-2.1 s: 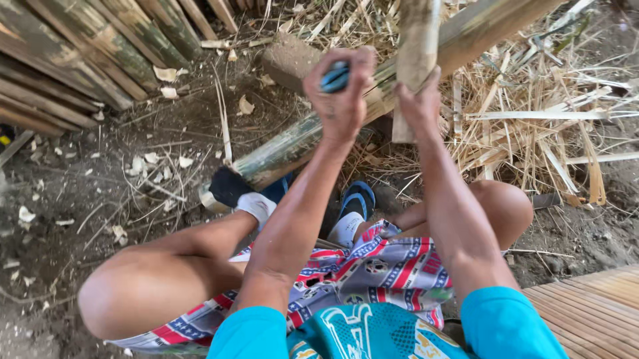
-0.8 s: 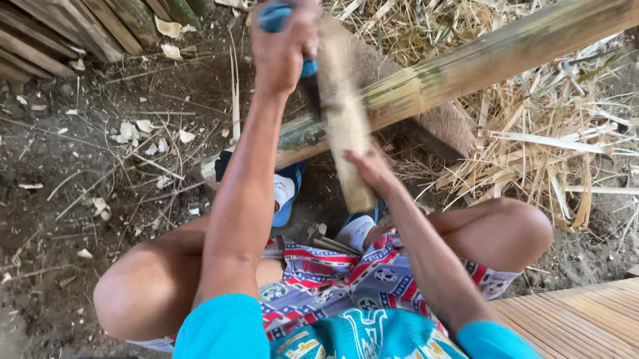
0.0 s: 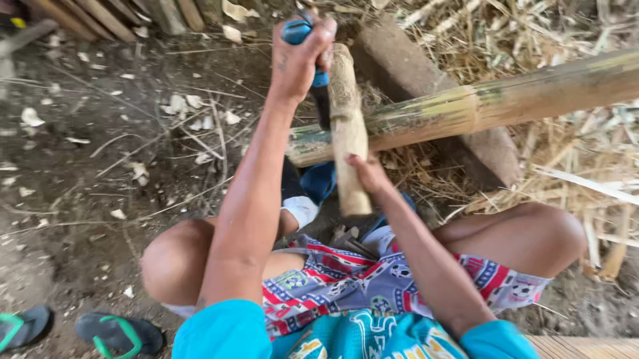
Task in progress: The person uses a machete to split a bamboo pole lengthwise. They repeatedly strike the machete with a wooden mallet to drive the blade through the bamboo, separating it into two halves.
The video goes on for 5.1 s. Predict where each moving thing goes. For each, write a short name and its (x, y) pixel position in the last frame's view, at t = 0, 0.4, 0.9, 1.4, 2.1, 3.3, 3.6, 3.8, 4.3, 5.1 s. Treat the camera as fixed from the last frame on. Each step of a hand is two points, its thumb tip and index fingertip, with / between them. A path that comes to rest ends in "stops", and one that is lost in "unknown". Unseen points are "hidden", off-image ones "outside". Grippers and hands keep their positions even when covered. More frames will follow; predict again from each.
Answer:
machete with blue handle: (319, 80) (235, 84) (235, 76) (219, 83) (212, 86) (376, 49) (624, 79) outside (586, 141) (575, 134)
short bamboo mallet: (347, 130) (568, 114) (369, 104) (301, 126) (290, 126) (373, 119) (514, 127) (585, 175) (571, 151) (567, 160)
long bamboo pole: (469, 108) (469, 108) (469, 108) (469, 108) (469, 108) (469, 108) (469, 108) (469, 108) (469, 108) (483, 84)
left hand: (323, 24)/(317, 37) (168, 43)/(182, 62) (204, 23)/(206, 40) (181, 40)/(182, 50) (187, 33)/(189, 42) (401, 43)/(394, 33) (557, 114)/(590, 81) (606, 162)/outside (513, 158)/(557, 169) (502, 119)/(549, 58)
right hand: (351, 153)/(350, 149) (520, 112)/(520, 102) (378, 136)/(373, 136) (302, 149)/(303, 149) (292, 148)/(293, 149) (379, 148)/(386, 131) (508, 173)/(509, 161) (562, 201)/(571, 195) (559, 170)/(595, 173) (557, 124)/(593, 119)

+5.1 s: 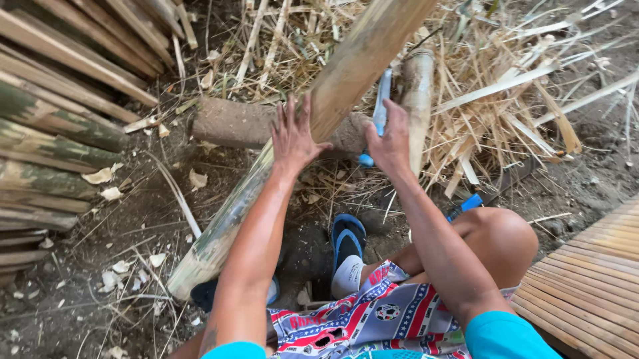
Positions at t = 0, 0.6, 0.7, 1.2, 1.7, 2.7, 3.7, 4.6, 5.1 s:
machete with blue handle: (379, 118) (379, 118) (379, 118) (379, 118) (379, 118) (349, 154) (320, 189) (388, 205) (371, 185)
short bamboo mallet: (417, 110) (417, 110) (417, 110) (417, 110) (417, 110) (417, 110) (414, 133) (404, 144) (423, 135)
long bamboo pole: (290, 142) (252, 178) (243, 185) (244, 207) (214, 264) (198, 289) (192, 355) stops
left hand: (333, 147)/(309, 94) (277, 193)/(257, 139) (257, 210)/(235, 157) (276, 210)/(251, 159) (264, 242)/(242, 187) (280, 226)/(241, 197) (356, 252)/(345, 240) (424, 303)/(423, 284) (397, 248)/(394, 242)
right hand: (367, 125)/(387, 100) (312, 136)/(323, 136) (307, 140)/(315, 144) (297, 150)/(299, 155) (271, 230)/(268, 217) (321, 185)/(325, 175) (400, 179)/(409, 171) (423, 256)/(406, 203) (417, 213)/(430, 185)

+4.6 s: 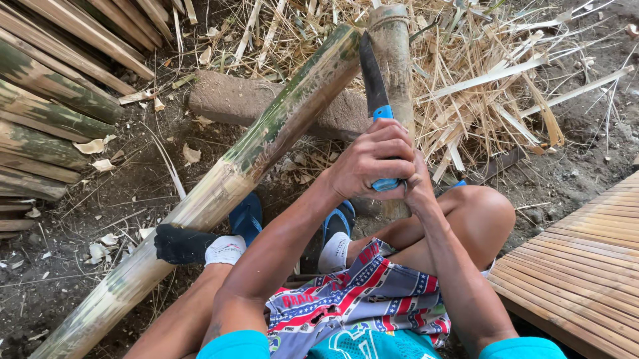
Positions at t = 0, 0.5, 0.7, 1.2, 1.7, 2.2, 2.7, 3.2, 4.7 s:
machete with blue handle: (380, 110) (367, 79) (314, 37) (354, 36) (250, 36) (184, 123) (172, 112) (146, 138) (65, 180)
short bamboo mallet: (397, 100) (416, 97) (503, 48) (398, 55) (323, 118) (419, 25) (288, 117) (242, 165) (276, 137)
left hand: (409, 197)/(409, 174) (387, 125)/(384, 123) (305, 17)/(319, 29) (390, 28)/(382, 28) (277, 26)/(280, 38) (155, 125)/(168, 132) (147, 62)/(155, 76) (109, 91)/(119, 105) outside/(5, 168)
right hand: (411, 179)/(397, 144) (406, 153)/(420, 132) (473, 76)/(498, 62) (396, 100)/(420, 55) (328, 148)/(339, 101) (355, 84)/(387, 46) (301, 154)/(305, 126) (251, 197)/(258, 177) (284, 188)/(299, 145)

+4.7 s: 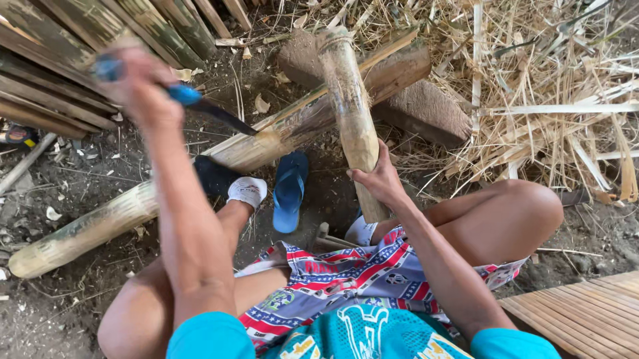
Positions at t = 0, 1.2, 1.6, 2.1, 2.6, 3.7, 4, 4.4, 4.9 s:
machete with blue handle: (187, 96) (266, 72) (318, 99) (434, 93) (472, 131) (419, 34) (407, 39) (391, 46) (301, 68)
short bamboo mallet: (354, 122) (306, 150) (289, 165) (464, 146) (473, 134) (600, 80) (486, 94) (483, 88) (566, 89)
left hand: (131, 52)/(140, 68) (310, 26)/(304, 41) (372, 65)/(358, 79) (470, 144)/(464, 142) (500, 218)/(494, 202) (455, 25)/(459, 33) (491, 7)/(483, 16) (374, 34)/(376, 46) (271, 44)/(274, 52)
right hand: (351, 173)/(378, 138) (303, 189)/(317, 166) (293, 196)/(304, 173) (435, 193)/(454, 173) (437, 210)/(440, 205) (567, 84)/(602, 71) (474, 125)/(511, 96) (448, 105)/(478, 74) (548, 76)/(549, 77)

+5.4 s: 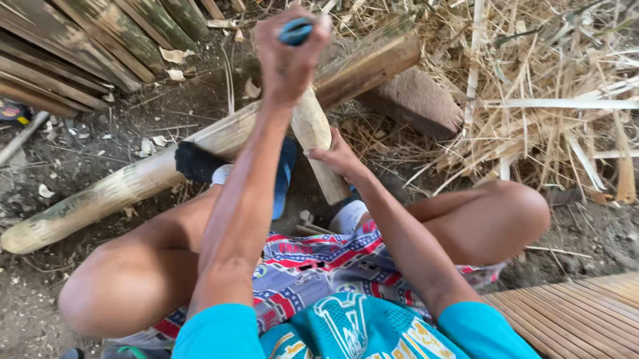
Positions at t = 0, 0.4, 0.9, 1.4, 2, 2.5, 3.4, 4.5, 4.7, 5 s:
machete with blue handle: (297, 34) (213, 47) (223, 64) (203, 67) (182, 69) (254, 60) (467, 105) (465, 98) (441, 65) outside
short bamboo mallet: (312, 122) (494, 78) (305, 117) (481, 63) (318, 117) (350, 120) (472, 126) (471, 136) (573, 118) (470, 85)
left hand: (326, 19)/(320, 37) outside/(161, 10) (183, 19)/(191, 36) (147, 26)/(166, 37) (125, 21)/(133, 38) (273, 56)/(272, 63) (488, 185)/(483, 176) (480, 165)/(473, 156) (457, 93)/(445, 96) outside
right hand: (311, 153)/(324, 128) (488, 106)/(497, 91) (309, 154)/(317, 137) (439, 91)/(450, 88) (321, 165)/(337, 132) (351, 169)/(374, 133) (425, 193)/(438, 181) (443, 189)/(469, 166) (540, 147)/(595, 121) (466, 107)/(505, 64)

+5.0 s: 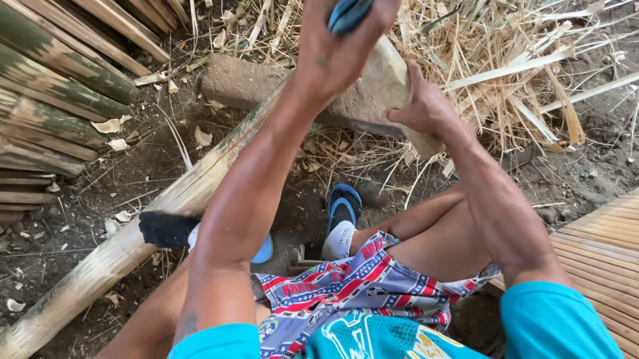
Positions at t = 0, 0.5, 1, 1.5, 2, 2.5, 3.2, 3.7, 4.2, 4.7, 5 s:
machete with blue handle: (349, 16) (272, 75) (235, 88) (201, 81) (127, 117) (143, 136) (134, 142) (144, 149) (270, 95) (384, 123) (391, 124)
short bamboo mallet: (394, 85) (493, 45) (399, 77) (272, 149) (440, 65) (259, 145) (246, 165) (281, 166) (366, 131) (399, 122) (405, 123)
left hand: (387, 13)/(372, 20) (243, 75)/(250, 87) (222, 62)/(226, 71) (232, 66)/(231, 82) (44, 88)/(68, 100) (94, 105)/(104, 119) (78, 98)/(94, 106) (166, 123)/(168, 136) (279, 102)/(278, 102) (417, 198)/(421, 183) (413, 204)/(421, 184)
right hand: (397, 107)/(420, 59) (471, 40)/(512, 10) (401, 104)/(411, 81) (277, 182)/(285, 148) (415, 72)/(438, 62) (278, 183)/(285, 150) (267, 210)/(274, 171) (304, 213)/(311, 169) (362, 187)/(383, 152) (385, 187)/(396, 171) (386, 188)/(400, 160)

